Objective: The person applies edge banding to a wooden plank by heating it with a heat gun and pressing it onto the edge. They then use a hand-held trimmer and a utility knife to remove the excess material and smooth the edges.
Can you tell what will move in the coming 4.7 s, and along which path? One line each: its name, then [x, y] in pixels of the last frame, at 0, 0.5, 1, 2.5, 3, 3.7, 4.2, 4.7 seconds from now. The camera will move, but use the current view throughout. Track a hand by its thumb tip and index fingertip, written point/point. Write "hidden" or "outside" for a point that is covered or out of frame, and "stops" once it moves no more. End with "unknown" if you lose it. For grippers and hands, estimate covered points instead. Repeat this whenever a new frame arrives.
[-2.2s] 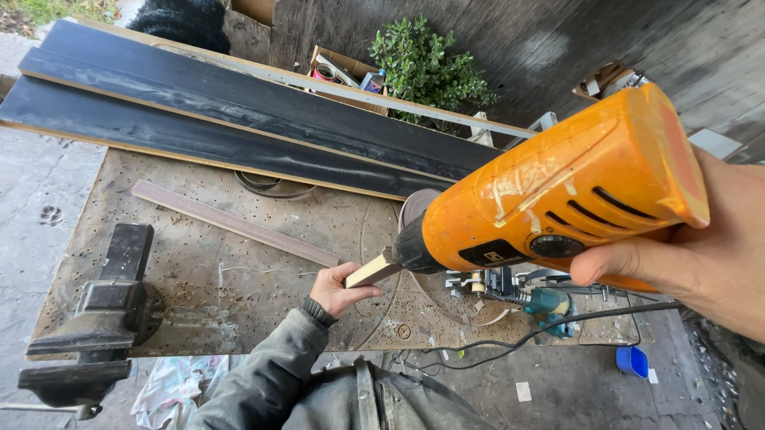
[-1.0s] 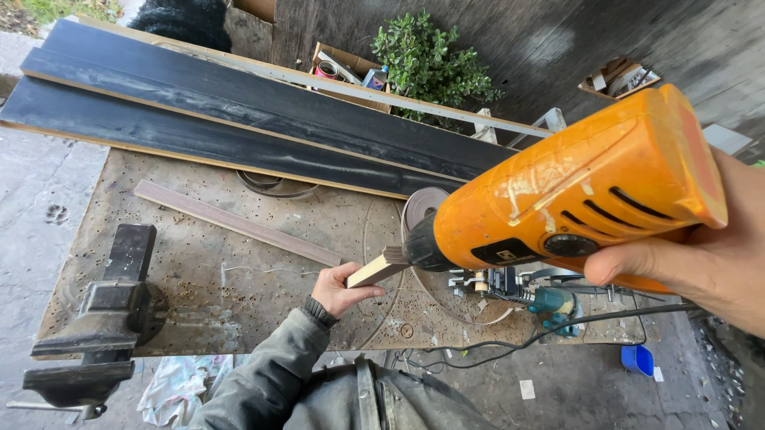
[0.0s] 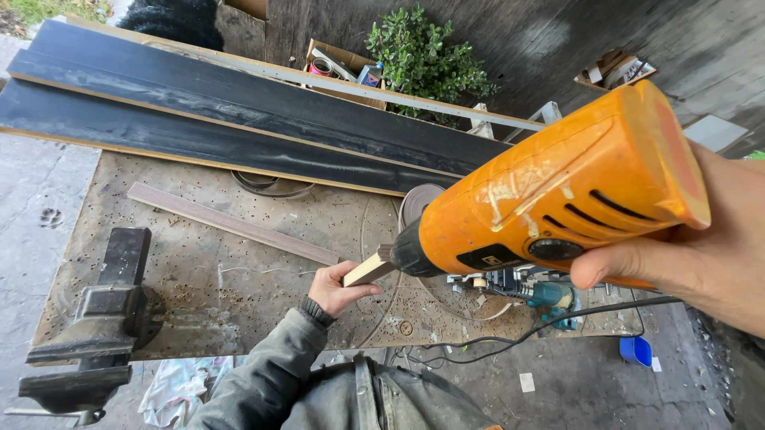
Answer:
orange heat gun: [552, 191] [545, 224] [374, 279] [388, 276] stops
long wooden plank with edge banding: [366, 270] [361, 266] [353, 262] [404, 346] [406, 345] [404, 344] [404, 344] [398, 346]
left hand: [376, 291]/[369, 278] [371, 287]/[367, 274] [366, 286]/[362, 279] [407, 357]/[372, 354] [407, 355]/[376, 352] [406, 355]/[373, 353] stops
right hand: [582, 267]/[582, 172] [585, 272]/[560, 258] [395, 315]/[386, 288] [514, 250]/[465, 229] [509, 254]/[467, 233] [533, 323]/[473, 254] [527, 326]/[466, 258] [543, 305]/[483, 242]

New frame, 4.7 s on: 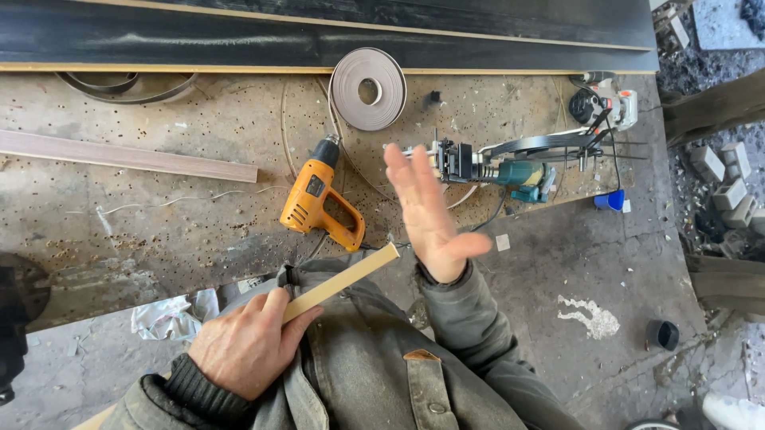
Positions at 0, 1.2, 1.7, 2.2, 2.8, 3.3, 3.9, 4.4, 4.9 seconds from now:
long wooden plank with edge banding: [313, 297] [333, 296] [335, 295] [330, 286] [328, 285] [326, 284] [326, 296] stops
left hand: [316, 313]/[279, 314] [325, 330]/[308, 271] [323, 323]/[315, 273] [307, 317]/[312, 272] [309, 318]/[306, 268] [310, 319]/[304, 268] [307, 327]/[302, 276] stops
right hand: [490, 250]/[418, 152] [561, 239]/[472, 150] [521, 249]/[443, 171] [382, 270]/[388, 229] [383, 263]/[393, 221] [382, 260]/[391, 219] [404, 242]/[365, 249] [404, 242]/[373, 256] [405, 249]/[362, 247]

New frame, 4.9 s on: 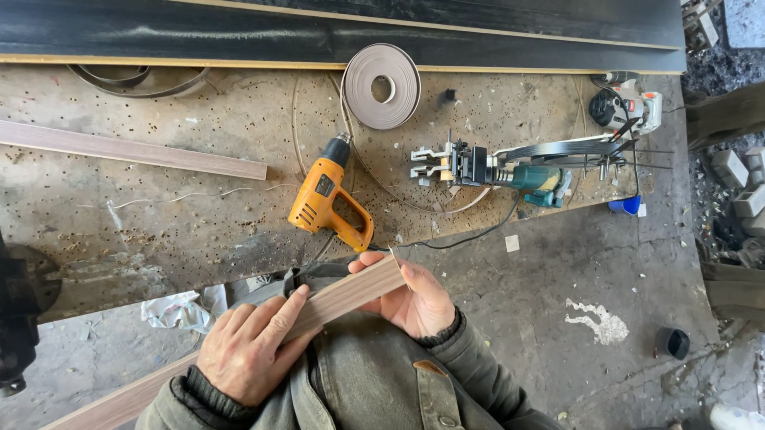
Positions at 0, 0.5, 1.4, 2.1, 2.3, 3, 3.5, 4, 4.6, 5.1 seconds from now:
long wooden plank with edge banding: [325, 306] [323, 307] [319, 299] [320, 301] [321, 299] [321, 301] [319, 314] [328, 323] [379, 313] [396, 304]
left hand: [309, 338]/[302, 286] [317, 338]/[306, 284] [294, 304]/[296, 329] [300, 300]/[303, 324] [302, 302]/[302, 324] [301, 307]/[292, 329] [298, 315]/[286, 337] [282, 327]/[277, 341] [328, 313]/[320, 325] [356, 308]/[343, 325]
right hand: [410, 262]/[366, 256] [402, 250]/[381, 260] [395, 238]/[352, 241] [394, 237]/[358, 247] [393, 238]/[361, 249] [394, 242]/[356, 253] [398, 253]/[363, 261] [414, 283]/[378, 278] [471, 288]/[437, 274] [468, 263]/[453, 265]

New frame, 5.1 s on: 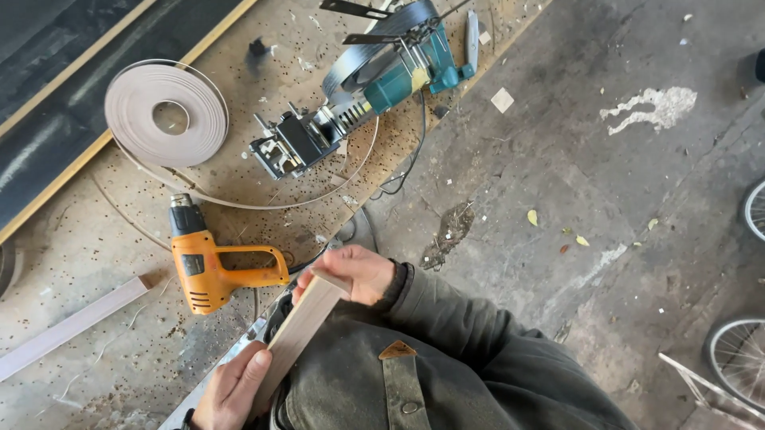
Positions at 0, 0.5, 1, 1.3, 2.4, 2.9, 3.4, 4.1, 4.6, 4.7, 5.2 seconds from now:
long wooden plank with edge banding: [289, 339] [244, 372] [222, 375] [211, 388] outside outside [149, 427] [148, 415] [197, 401] [200, 403] [174, 414]
teal hand-held edge trimmer: [449, 79] [451, 90] [519, 115] [474, 206] [84, 376] [86, 411] outside [139, 394] [219, 309] [253, 289] [205, 320]
left hand: [266, 356]/[276, 369] [225, 379]/[257, 370] [206, 402]/[234, 388] [198, 418]/[214, 385] outside outside outside outside [169, 407]/[207, 417] [175, 407]/[210, 407] outside/[181, 409]
right hand: [334, 260]/[316, 273] [454, 80]/[445, 94] [520, 121]/[506, 120] [489, 197]/[471, 186] [163, 310]/[143, 318] [163, 333]/[153, 349] [166, 352]/[160, 363] [213, 320]/[201, 340] [276, 256]/[255, 268] [303, 241]/[282, 249] [274, 259]/[257, 272]

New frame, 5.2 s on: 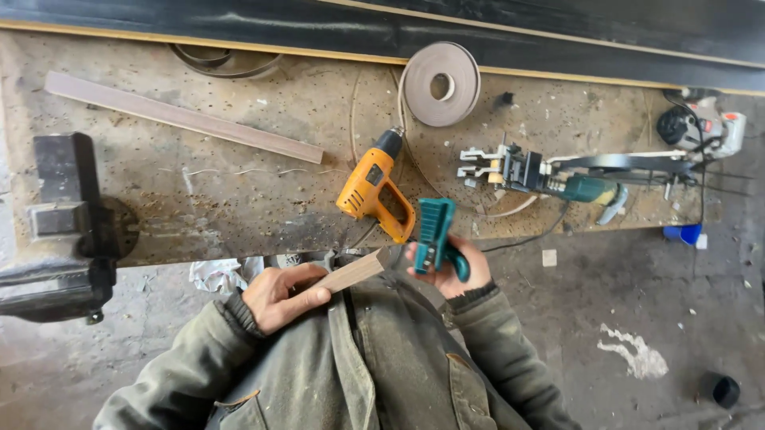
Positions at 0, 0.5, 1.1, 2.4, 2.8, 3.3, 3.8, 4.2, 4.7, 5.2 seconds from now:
long wooden plank with edge banding: [335, 281] [348, 298] [343, 288] [321, 274] [298, 281] [256, 269] [297, 288] [357, 274] [381, 294] [337, 315]
teal hand-held edge trimmer: [435, 236] [410, 258] [394, 275] [468, 247] [453, 229] [439, 206] stops
grey utility knife: [613, 205] [613, 205] [613, 205] [613, 205] [613, 205] [613, 205] [576, 234] [545, 257] [504, 289] [404, 287]
left hand: [324, 293]/[327, 281] [333, 312]/[335, 283] [336, 301]/[330, 288] [312, 264]/[319, 301] [285, 268]/[307, 294] [242, 259]/[266, 288] [290, 281]/[302, 304] [361, 288]/[351, 277] [374, 315]/[369, 273] [325, 344]/[331, 296]
right hand: [456, 232]/[426, 230] [426, 237]/[388, 231] [411, 251]/[379, 244] [481, 247]/[463, 249] [455, 232]/[465, 228] [479, 207]/[479, 216] [556, 216]/[564, 220] [560, 220]/[563, 220] [510, 292]/[497, 285] [414, 299]/[411, 274]

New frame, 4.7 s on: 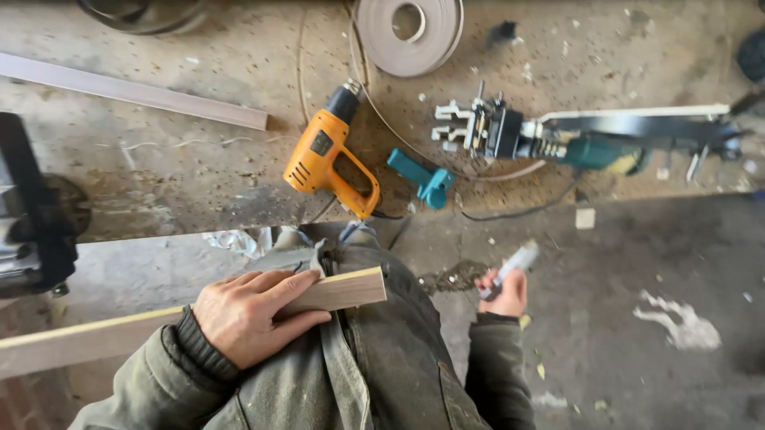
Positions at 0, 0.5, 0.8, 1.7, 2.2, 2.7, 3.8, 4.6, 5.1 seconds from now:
long wooden plank with edge banding: [329, 293] [278, 315] [262, 322] [256, 324] [258, 320] [258, 317] [252, 303] [292, 320] [293, 320]
grey utility knife: [510, 269] [328, 306] [277, 306] [261, 309] [267, 315] [270, 321] [335, 290] [285, 317] [283, 317]
left hand: [319, 316]/[316, 269] [265, 345]/[271, 294] [247, 350]/[253, 300] [243, 351]/[247, 299] [246, 348]/[247, 294] [248, 346]/[249, 294] [241, 327]/[247, 295] [279, 324]/[263, 321] [281, 322]/[263, 321]
right hand: [522, 270]/[509, 260] [352, 308]/[353, 277] [311, 310]/[306, 285] [296, 316]/[297, 295] [302, 317]/[304, 295] [303, 321]/[307, 299] [350, 286]/[358, 273] [314, 320]/[309, 299] [313, 323]/[306, 299]

